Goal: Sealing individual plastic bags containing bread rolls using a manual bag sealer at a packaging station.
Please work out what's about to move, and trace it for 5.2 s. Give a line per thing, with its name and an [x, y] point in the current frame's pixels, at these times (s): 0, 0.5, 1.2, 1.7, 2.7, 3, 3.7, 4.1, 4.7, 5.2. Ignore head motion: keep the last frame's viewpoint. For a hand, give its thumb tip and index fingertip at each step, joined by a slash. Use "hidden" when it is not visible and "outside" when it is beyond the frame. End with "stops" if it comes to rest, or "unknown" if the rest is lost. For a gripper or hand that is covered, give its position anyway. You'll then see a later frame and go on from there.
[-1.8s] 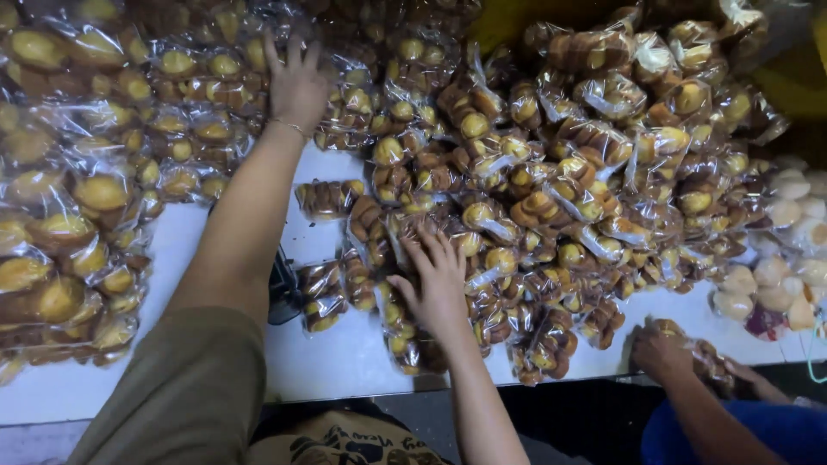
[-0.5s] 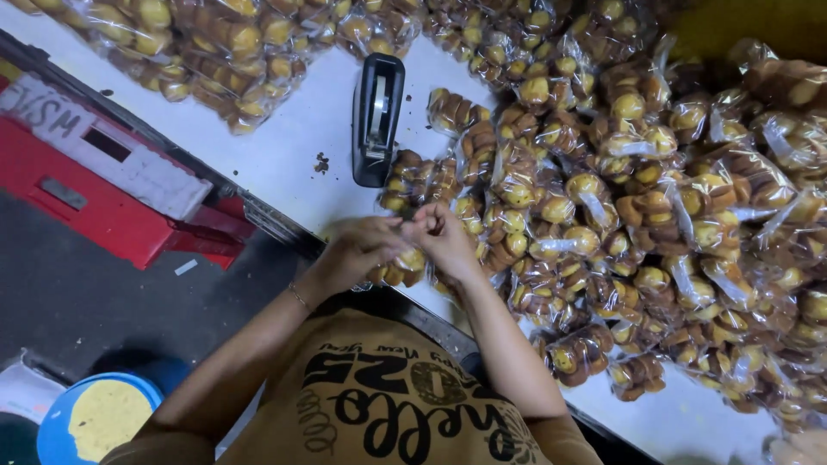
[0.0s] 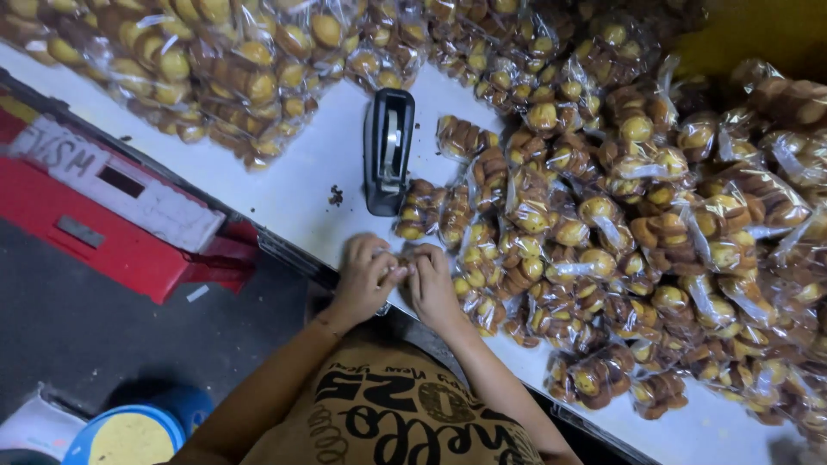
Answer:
clear bag of bread rolls: [394, 271] [368, 251] [492, 217] [566, 216] [566, 210] stops
clear bag of bread rolls: hidden hidden hidden [488, 79] [412, 311] [400, 266] [372, 266] [378, 229] [452, 157] [428, 136]
left hand: [402, 268]/[390, 267] [366, 226]/[352, 228] [517, 133]/[516, 132] [515, 64]/[512, 65] [426, 306]/[428, 297] [405, 281]/[400, 260] [364, 235]/[349, 241] [370, 186]/[355, 190] outside outside
right hand: [409, 265]/[411, 268] [377, 174]/[380, 179] [488, 208]/[525, 194] [544, 238]/[549, 230] [425, 289]/[427, 264] [415, 280]/[407, 270] [378, 164]/[383, 172] [394, 199]/[390, 192] [418, 165]/[425, 157] [447, 181]/[475, 164]

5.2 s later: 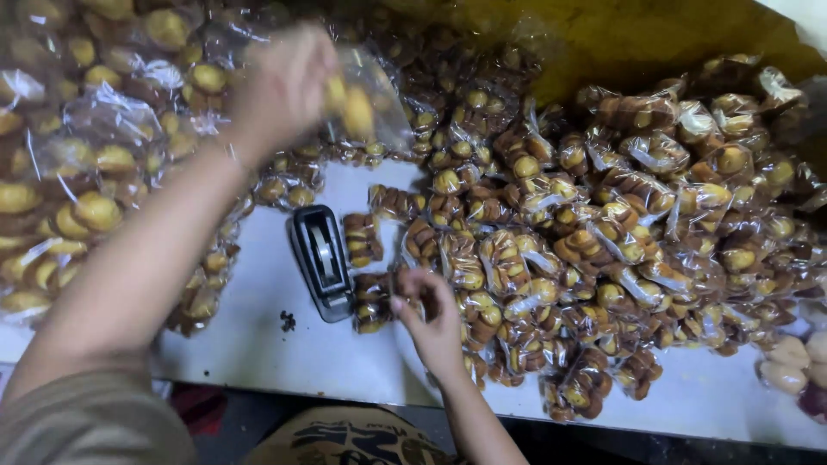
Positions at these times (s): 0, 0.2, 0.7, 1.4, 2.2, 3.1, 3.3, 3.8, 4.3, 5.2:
clear bag of bread rolls: [355, 106] [385, 322] [402, 389] [379, 359] [343, 343] [384, 231] stops
clear bag of bread rolls: hidden hidden hidden hidden hidden hidden [345, 223] [385, 388] [401, 392] [363, 362]
left hand: [319, 69]/[328, 73] [380, 275]/[380, 273] [419, 392]/[408, 379] [387, 379]/[373, 381] [319, 321]/[307, 335] unknown
right hand: [394, 306]/[412, 276] [403, 327]/[404, 305] [421, 370]/[411, 361] [395, 375]/[399, 371] [342, 331]/[342, 331] [340, 287]/[340, 277] [351, 281]/[380, 231] [386, 361]/[386, 350] [408, 377]/[406, 351] [328, 279]/[336, 281]

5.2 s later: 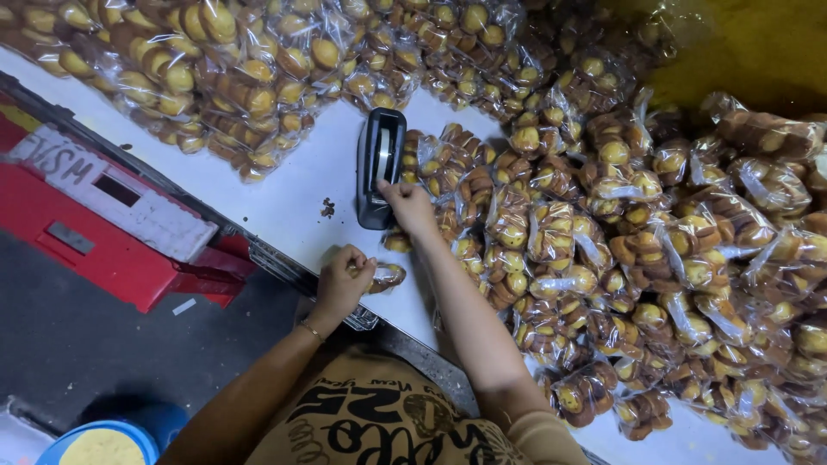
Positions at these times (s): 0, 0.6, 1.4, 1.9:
clear bag of bread rolls: [441, 169] [441, 169] [447, 158] [412, 258]
clear bag of bread rolls: [379, 275] [412, 222] [431, 212] [444, 205]
left hand: [373, 260]/[358, 269] [388, 223]/[376, 232] [419, 132]/[437, 141] [413, 245]/[411, 244]
right hand: [378, 187]/[383, 195] [400, 232]/[408, 221] [414, 169]/[422, 165] [430, 242]/[431, 241]

